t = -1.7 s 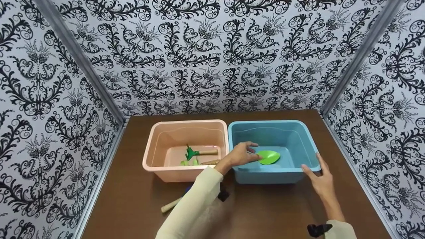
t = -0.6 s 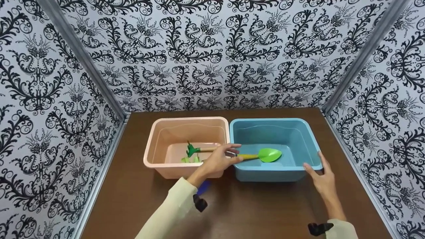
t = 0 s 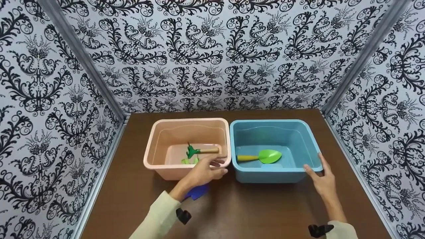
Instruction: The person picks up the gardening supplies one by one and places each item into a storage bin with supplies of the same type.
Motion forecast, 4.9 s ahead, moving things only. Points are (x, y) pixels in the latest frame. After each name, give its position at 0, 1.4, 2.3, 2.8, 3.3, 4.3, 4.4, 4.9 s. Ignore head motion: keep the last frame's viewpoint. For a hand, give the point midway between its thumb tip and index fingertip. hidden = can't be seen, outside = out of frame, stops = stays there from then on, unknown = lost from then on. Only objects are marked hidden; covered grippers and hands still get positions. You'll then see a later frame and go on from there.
blue shovel with wooden handle: (189, 195) (189, 195) (189, 195) (189, 195) (188, 196) (192, 201) (193, 201) (200, 204)
left hand: (229, 165) (186, 183) (173, 200) (176, 199) (180, 201) (187, 215) (188, 216) (195, 219)

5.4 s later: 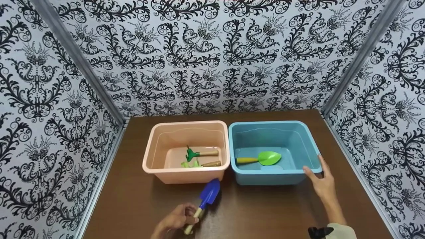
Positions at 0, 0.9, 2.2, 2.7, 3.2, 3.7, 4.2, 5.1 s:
blue shovel with wooden handle: (203, 205) (208, 196) (219, 184) (231, 178) (241, 174) (246, 170) (251, 169) (257, 152)
left hand: (198, 218) (203, 208) (214, 197) (225, 190) (233, 185) (238, 179) (244, 176) (250, 156)

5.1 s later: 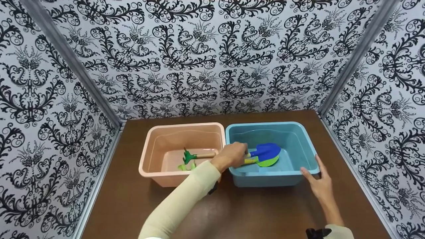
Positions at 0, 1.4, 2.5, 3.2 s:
blue shovel with wooden handle: (254, 154) (256, 159) (252, 169) (259, 171)
left hand: (247, 158) (252, 162) (250, 168) (254, 156)

